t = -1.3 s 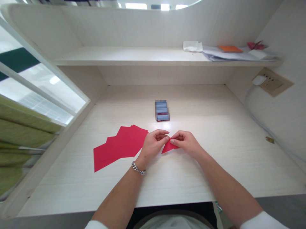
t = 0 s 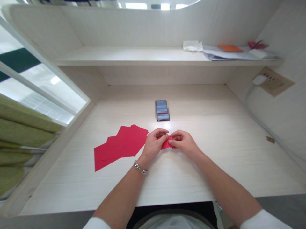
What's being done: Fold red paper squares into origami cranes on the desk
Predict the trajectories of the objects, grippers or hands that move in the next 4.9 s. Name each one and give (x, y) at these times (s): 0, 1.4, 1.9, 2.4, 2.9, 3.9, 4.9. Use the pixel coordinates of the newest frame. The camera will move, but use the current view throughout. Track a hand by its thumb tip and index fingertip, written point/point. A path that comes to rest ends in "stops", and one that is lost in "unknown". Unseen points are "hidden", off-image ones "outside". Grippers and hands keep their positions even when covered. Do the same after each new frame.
left hand: (168, 136)/(169, 133) (170, 137)/(168, 132) (171, 136)/(170, 136) (170, 136)/(170, 137) (170, 136)/(170, 138) (172, 140)/(171, 142) (169, 137)/(170, 140)
right hand: (168, 141)/(170, 138) (171, 139)/(171, 137) (173, 136)/(175, 132) (173, 136)/(176, 132) (174, 136)/(176, 134) (172, 140)/(172, 142) (172, 140)/(172, 142)

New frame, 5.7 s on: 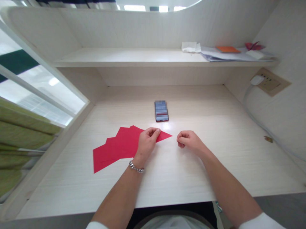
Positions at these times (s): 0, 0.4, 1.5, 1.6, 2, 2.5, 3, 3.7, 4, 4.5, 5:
folded red origami paper: (162, 135) (167, 138) (176, 146) (176, 146) (173, 138) (172, 136) (172, 137) (171, 138) (171, 138) (172, 136) (173, 136)
left hand: (161, 131)/(161, 133) (166, 133)/(167, 134) (170, 143)/(172, 145) (170, 143)/(172, 144) (170, 137)/(169, 135) (176, 144)/(171, 136) (175, 145)/(170, 137) (174, 145)/(170, 138) (173, 142)/(170, 138) (172, 141)/(170, 137) (173, 141)/(168, 130)
right hand: (179, 140)/(178, 141) (174, 135)/(174, 136) (178, 137)/(178, 140) (178, 136)/(178, 139) (178, 131)/(176, 131) (172, 137)/(170, 139) (172, 137)/(170, 137) (172, 136)/(170, 137) (172, 137)/(170, 137) (175, 137)/(172, 137) (175, 138)/(172, 135)

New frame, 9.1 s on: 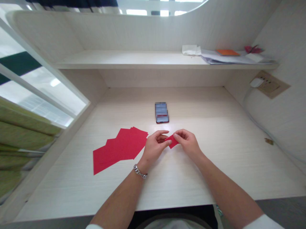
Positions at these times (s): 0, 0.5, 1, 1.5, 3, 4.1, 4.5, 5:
left hand: (172, 142)/(169, 132) (170, 139)/(166, 130) (170, 140)/(167, 131) (170, 139)/(167, 132) (170, 139)/(167, 133) (169, 139)/(167, 137) (170, 139)/(167, 139) (168, 138)/(164, 135)
right hand: (175, 135)/(174, 136) (175, 134)/(174, 136) (173, 138)/(173, 137) (172, 139)/(172, 138) (172, 139)/(168, 137) (172, 140)/(168, 137) (171, 141)/(169, 137) (173, 139)/(175, 135)

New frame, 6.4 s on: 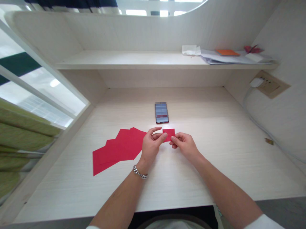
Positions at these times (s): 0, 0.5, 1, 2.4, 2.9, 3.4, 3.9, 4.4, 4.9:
folded red origami paper: (169, 135) (169, 135) (170, 140) (172, 138) (172, 140) (172, 142) stops
left hand: (167, 136)/(162, 129) (171, 139)/(167, 132) (167, 136)/(167, 136) (170, 134)/(169, 134) (171, 138)/(171, 136) (169, 139)/(170, 137) (166, 139)/(167, 137) (165, 140)/(168, 138) (169, 140)/(170, 137)
right hand: (171, 137)/(171, 141) (172, 137)/(172, 140) (173, 137)/(173, 137) (173, 133)/(171, 134) (173, 138)/(173, 137) (173, 140)/(171, 137) (173, 142)/(171, 136) (174, 138)/(170, 138) (172, 141)/(170, 138)

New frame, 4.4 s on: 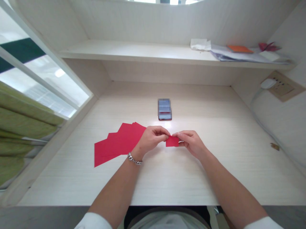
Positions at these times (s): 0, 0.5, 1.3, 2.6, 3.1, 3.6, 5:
folded red origami paper: (172, 141) (173, 141) (178, 138) (173, 140) stops
left hand: (168, 137)/(170, 136) (172, 137)/(172, 134) (171, 137)/(172, 134) (170, 137)/(172, 136) (170, 138)/(172, 136) (168, 136)/(170, 134) (169, 132)/(172, 129)

